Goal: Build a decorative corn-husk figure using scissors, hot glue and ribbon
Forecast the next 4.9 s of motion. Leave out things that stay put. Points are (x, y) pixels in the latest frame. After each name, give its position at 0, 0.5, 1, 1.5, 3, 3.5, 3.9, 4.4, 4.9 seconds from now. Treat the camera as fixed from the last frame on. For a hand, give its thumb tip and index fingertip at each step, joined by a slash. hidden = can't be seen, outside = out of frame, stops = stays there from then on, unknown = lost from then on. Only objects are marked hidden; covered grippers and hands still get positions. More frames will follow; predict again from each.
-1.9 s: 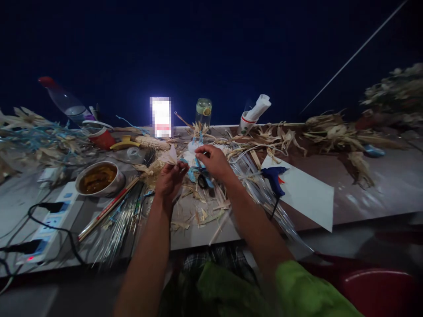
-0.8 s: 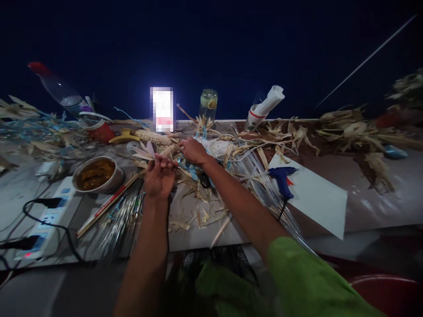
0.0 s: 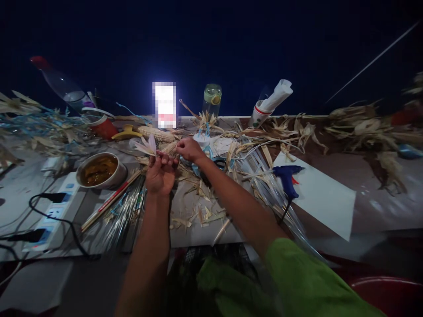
pale corn-husk flower: (148, 147) (157, 146) (169, 147) (176, 147) (174, 145) (198, 158) (202, 157) (197, 157) (197, 157)
tan corn-husk strip: hidden hidden hidden hidden (197, 144) (220, 152) (220, 153) (215, 153) (216, 152)
left hand: (159, 155)/(159, 154) (166, 155)/(166, 154) (176, 155)/(175, 157) (181, 159)/(178, 160) (182, 156)/(177, 156) (204, 167)/(199, 164) stops
right hand: (176, 148)/(177, 152) (195, 141)/(202, 149) (230, 152)/(226, 152) (229, 158)/(227, 158) (237, 144)/(231, 145) (213, 156)/(214, 162) (211, 162)/(209, 164) (208, 161)/(209, 164) (208, 162)/(212, 168)

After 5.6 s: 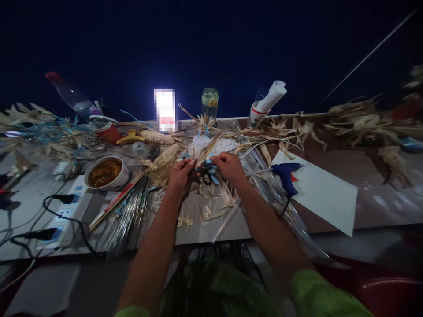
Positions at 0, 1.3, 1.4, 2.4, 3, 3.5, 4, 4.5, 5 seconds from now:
black-handled scissors: (207, 172) (208, 168) (209, 168) (216, 160) (215, 163) (216, 164) (217, 164) (217, 165) (225, 154)
tan corn-husk strip: (208, 149) (198, 142) (198, 142) (199, 145) (206, 149) (206, 151) (206, 153) (205, 154) (197, 159)
left hand: (195, 162)/(193, 161) (188, 159)/(184, 159) (187, 159)/(183, 159) (188, 159)/(183, 160) (192, 162)/(187, 161) stops
right hand: (211, 158)/(215, 165) (208, 176)/(212, 168) (210, 175)/(213, 169) (210, 168)/(208, 158) (211, 170)/(208, 166) (212, 172)/(207, 169) (213, 171)/(211, 173) (214, 173)/(213, 171) (217, 160)/(217, 156)

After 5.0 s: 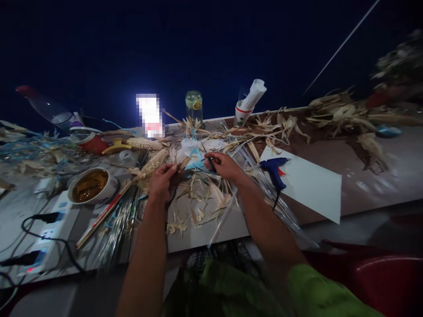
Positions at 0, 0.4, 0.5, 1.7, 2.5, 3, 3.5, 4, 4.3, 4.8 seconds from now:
pale corn-husk flower: (177, 157) (188, 164) (185, 162) (169, 155) (165, 155) (162, 154) (162, 155) (167, 156) (169, 157) (182, 159)
black-handled scissors: (208, 157) (205, 158) (205, 156) (202, 156) (189, 171) (187, 172) (187, 173) (188, 172) (189, 170) (200, 157)
tan corn-husk strip: (185, 163) (196, 175) (195, 172) (180, 165) (178, 165) (175, 165) (174, 166) (178, 168) (180, 168) (191, 166)
left hand: (179, 167)/(174, 166) (186, 174)/(183, 173) (184, 173)/(180, 171) (173, 165)/(168, 167) (170, 164)/(166, 166) (168, 165)/(166, 166) (167, 164)/(165, 166) (172, 167)/(169, 167) (173, 167)/(170, 168) (183, 167)/(178, 167)
right hand: (205, 162)/(205, 158) (198, 168)/(201, 159) (199, 166)/(202, 157) (202, 161)/(202, 164) (189, 179)/(189, 180) (187, 184)/(189, 181) (186, 185)/(189, 182) (184, 183)/(188, 180) (186, 180)/(189, 177) (191, 165)/(196, 157)

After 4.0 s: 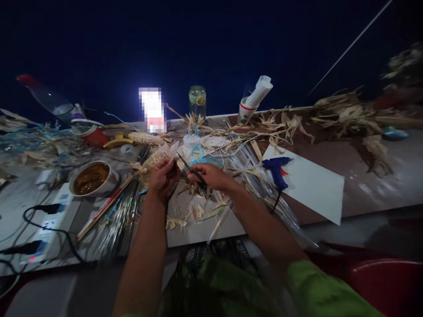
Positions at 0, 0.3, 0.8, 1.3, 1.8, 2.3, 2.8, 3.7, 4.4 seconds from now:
pale corn-husk flower: (169, 151) (171, 152) (184, 155) (184, 154) (170, 149) (165, 147) (167, 148) stops
black-handled scissors: (190, 168) (190, 166) (202, 153) (201, 154) (200, 159) (198, 168) stops
tan corn-husk strip: (180, 164) (181, 164) (192, 163) (192, 165) (181, 159) (176, 158) (178, 160) stops
left hand: (173, 162)/(171, 163) (174, 162)/(171, 163) (184, 163)/(180, 163) (184, 164)/(181, 162) (174, 159)/(170, 159) (168, 158)/(166, 157) (169, 158)/(169, 158) stops
right hand: (186, 179)/(189, 176) (187, 176)/(190, 173) (193, 161)/(198, 153) (197, 164)/(198, 153) (200, 166)/(200, 164) (197, 176)/(198, 175) (199, 179)/(200, 177) stops

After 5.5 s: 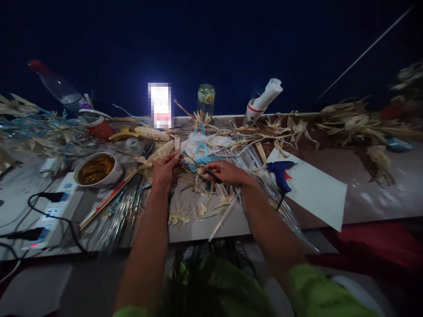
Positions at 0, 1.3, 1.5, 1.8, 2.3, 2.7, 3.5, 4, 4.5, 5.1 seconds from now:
black-handled scissors: (202, 167) (208, 171) (209, 171) (210, 172) (210, 172) (210, 172) (210, 170) (208, 162) (209, 171) (210, 172)
right hand: (203, 177)/(203, 175) (212, 179)/(209, 180) (212, 179)/(209, 180) (212, 180)/(209, 181) (214, 181)/(210, 178) (213, 181)/(209, 180) (213, 178)/(209, 173) (208, 173)/(205, 167) (213, 180)/(210, 179) (214, 181)/(211, 181)

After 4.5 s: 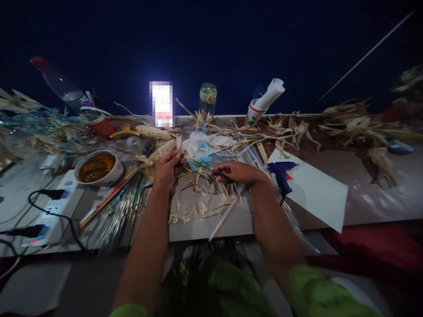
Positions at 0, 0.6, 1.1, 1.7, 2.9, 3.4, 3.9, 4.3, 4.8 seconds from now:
black-handled scissors: (211, 171) (212, 171) (212, 172) (213, 172) (213, 162) (210, 172) (225, 172) stops
right hand: (215, 179)/(211, 178) (215, 181)/(212, 181) (216, 181)/(213, 181) (216, 182)/(213, 182) (211, 172)/(212, 167) (211, 173)/(215, 172) (202, 167)/(204, 164) (189, 156)/(190, 156) (200, 144)/(200, 150)

